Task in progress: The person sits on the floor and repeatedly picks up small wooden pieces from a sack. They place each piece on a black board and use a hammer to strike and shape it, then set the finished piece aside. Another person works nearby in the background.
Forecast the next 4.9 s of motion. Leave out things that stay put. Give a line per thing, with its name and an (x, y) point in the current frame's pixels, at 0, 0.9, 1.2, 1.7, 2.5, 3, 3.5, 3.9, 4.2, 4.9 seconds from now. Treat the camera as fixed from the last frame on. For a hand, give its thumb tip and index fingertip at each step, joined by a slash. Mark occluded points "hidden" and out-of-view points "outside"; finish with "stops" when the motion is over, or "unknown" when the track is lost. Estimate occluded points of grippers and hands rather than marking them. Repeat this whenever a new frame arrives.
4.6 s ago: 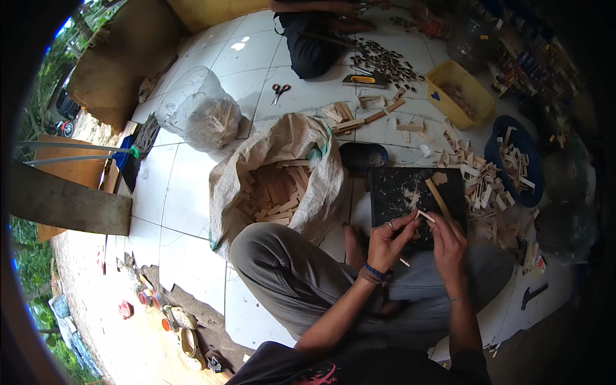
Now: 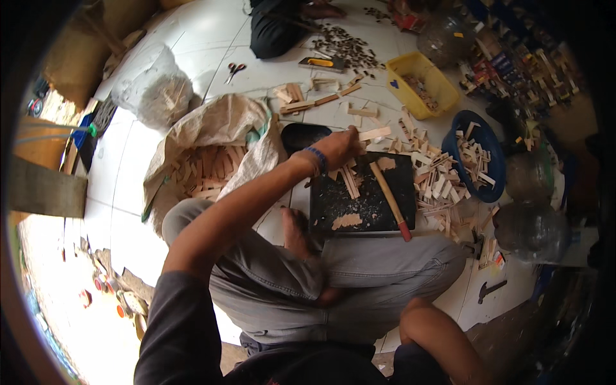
thin narrow wooden stick: hidden hidden hidden hidden (341, 169) (352, 164) hidden hidden hidden hidden
pale wooden slat with angled end: hidden (360, 168) (355, 169) (374, 170) (366, 172) (365, 170) (364, 172) (364, 171) (360, 176) (378, 173)
bunch of flat wooden slats: (372, 136) (352, 151) (348, 154) (351, 166) (336, 165) stops
left hand: (363, 151)/(354, 142) (345, 163)/(341, 154) (338, 160)/(337, 157) (350, 162)/(343, 158) (354, 177)/(358, 173) (356, 178)/(358, 161) (354, 181)/(356, 168) (354, 178)/(354, 173) (351, 181)/(350, 177) (363, 174)/(361, 156)

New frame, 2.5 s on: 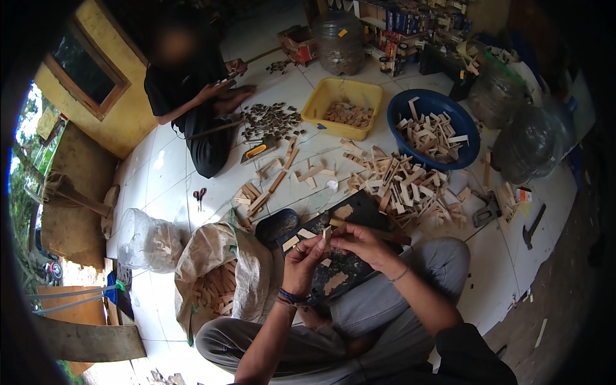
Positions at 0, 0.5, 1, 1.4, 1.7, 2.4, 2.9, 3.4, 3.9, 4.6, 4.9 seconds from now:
small flat pale wooden slat: hidden hidden hidden hidden hidden hidden (361, 231) (338, 263) (348, 266) stops
thin narrow wooden stick: (305, 244) (309, 236) hidden hidden hidden hidden hidden (321, 271) (334, 273) (339, 272) (340, 272)
pale wooden slat with angled end: (326, 234) (318, 238) (321, 238) (321, 237) (321, 242) (336, 229) (346, 233) (356, 237) stops
left hand: (319, 244)/(323, 237) (318, 246)/(314, 229) (320, 248)/(319, 234) (318, 246)/(319, 239) (319, 249)/(320, 243) (323, 239)/(316, 223) (335, 236)/(336, 219) (325, 281)/(319, 265) (338, 280)/(332, 266) (342, 278)/(336, 264) (343, 278)/(339, 265)
right hand: (333, 242)/(330, 237) (326, 260)/(317, 227) (326, 257)/(318, 227) (326, 259)/(317, 227) (330, 259)/(316, 234) (343, 241)/(336, 218) (368, 239)/(370, 228) (344, 269)/(334, 262) (352, 265)/(349, 263) stops

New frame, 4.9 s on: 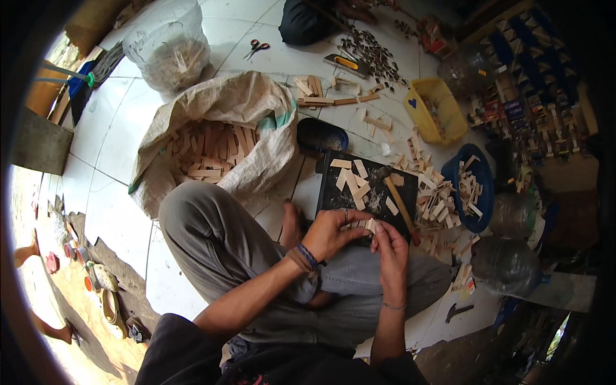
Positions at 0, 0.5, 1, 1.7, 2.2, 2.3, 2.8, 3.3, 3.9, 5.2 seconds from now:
small flat pale wooden slat: (372, 226) (372, 226) (368, 226) (356, 227) (351, 229) (352, 228) (357, 225) (357, 224) (357, 224) (363, 227)
left hand: (365, 232)/(367, 217) (364, 232)/(367, 218) (363, 233)/(366, 219) (317, 134)/(317, 132) (311, 148)/(310, 140) (317, 144)/(312, 137) (335, 147)/(339, 144) (366, 194)/(372, 190) (365, 190)/(374, 185) (357, 223)/(359, 218)
right hand: (378, 226)/(371, 222) (377, 226)/(372, 222) (374, 227)/(369, 224) (361, 228)/(358, 224) (356, 233)/(354, 228) (358, 231)/(355, 226) (363, 227)/(358, 223) (363, 226)/(359, 222) (364, 226)/(360, 222) (368, 225)/(363, 223)

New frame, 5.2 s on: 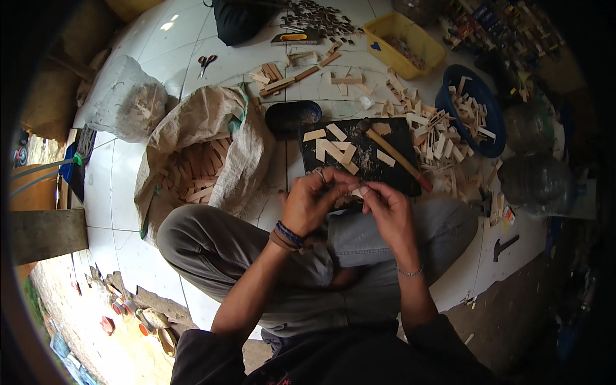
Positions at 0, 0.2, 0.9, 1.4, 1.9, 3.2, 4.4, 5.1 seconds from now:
wooden-handled hammer with red grip end: (395, 154) (395, 154) (395, 154) (395, 154) (395, 154) (405, 215) (379, 161) (374, 159)
left hand: (348, 189)/(350, 184) (349, 188)/(352, 182) (346, 187)/(350, 179) (344, 194)/(355, 184) (347, 192)/(347, 174) (351, 191)/(345, 174) (341, 187)/(338, 174) (355, 194)/(355, 179)
right hand: (362, 188)/(359, 187) (362, 189)/(359, 187) (361, 189)/(356, 188) (362, 187)/(358, 186) (399, 163)/(405, 154) (410, 241)/(412, 208) (369, 184)/(372, 189) (365, 182)/(372, 192)

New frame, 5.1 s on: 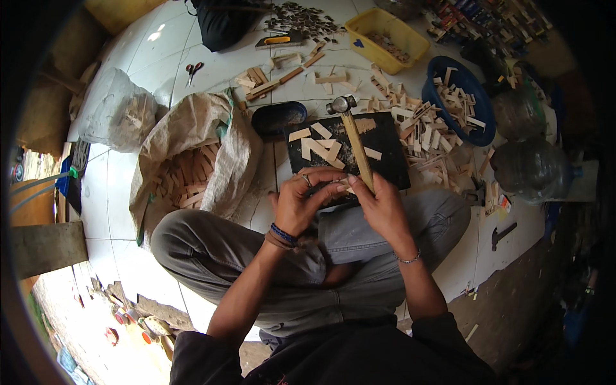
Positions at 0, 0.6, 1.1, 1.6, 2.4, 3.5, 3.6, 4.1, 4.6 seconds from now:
wooden-handled hammer with red grip end: (359, 154) (361, 155) (384, 203) (401, 196) (367, 153) (365, 154) (364, 154) (392, 203) (385, 202)
right hand: (351, 178)/(360, 188) (360, 178)/(362, 178) (398, 229)/(393, 197) (408, 222)/(410, 192) (364, 178)/(365, 180) (363, 176)/(362, 185) (367, 176)/(366, 183) (403, 227)/(401, 196) (400, 228)/(397, 199)

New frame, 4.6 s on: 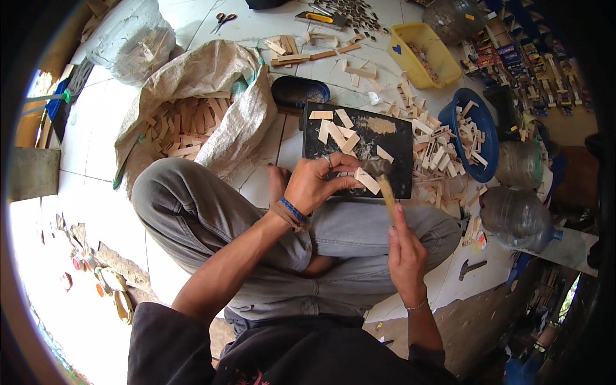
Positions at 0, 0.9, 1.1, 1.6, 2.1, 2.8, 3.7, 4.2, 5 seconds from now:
wooden-handled hammer with red grip end: (392, 206) (411, 211) (426, 210) (413, 177) (382, 157) (408, 162) (394, 174) (351, 214) (357, 200)
small flat pale wooden slat: (367, 181) (366, 179) (367, 179) (367, 178) (356, 184) (350, 163) (324, 170) (328, 171) (331, 171)
thin narrow wooden stick: (346, 174) (345, 173) (345, 174) (347, 177) (341, 174) (331, 169) hidden hidden hidden
left hand: (357, 184)/(355, 165) (356, 182)/(355, 164) (357, 183)/(355, 163) (355, 188)/(353, 172) (352, 199)/(345, 189) (336, 177)/(336, 168) (314, 187)/(335, 168) (316, 180)/(319, 168) (322, 176)/(325, 171)
right hand: (395, 235)/(402, 207) (403, 235)/(419, 211) (407, 238)/(424, 213) (397, 197)/(395, 186) (365, 172)/(359, 178) (395, 167)/(384, 168) (397, 199)/(408, 170) (355, 245)/(361, 217) (356, 232)/(367, 202)

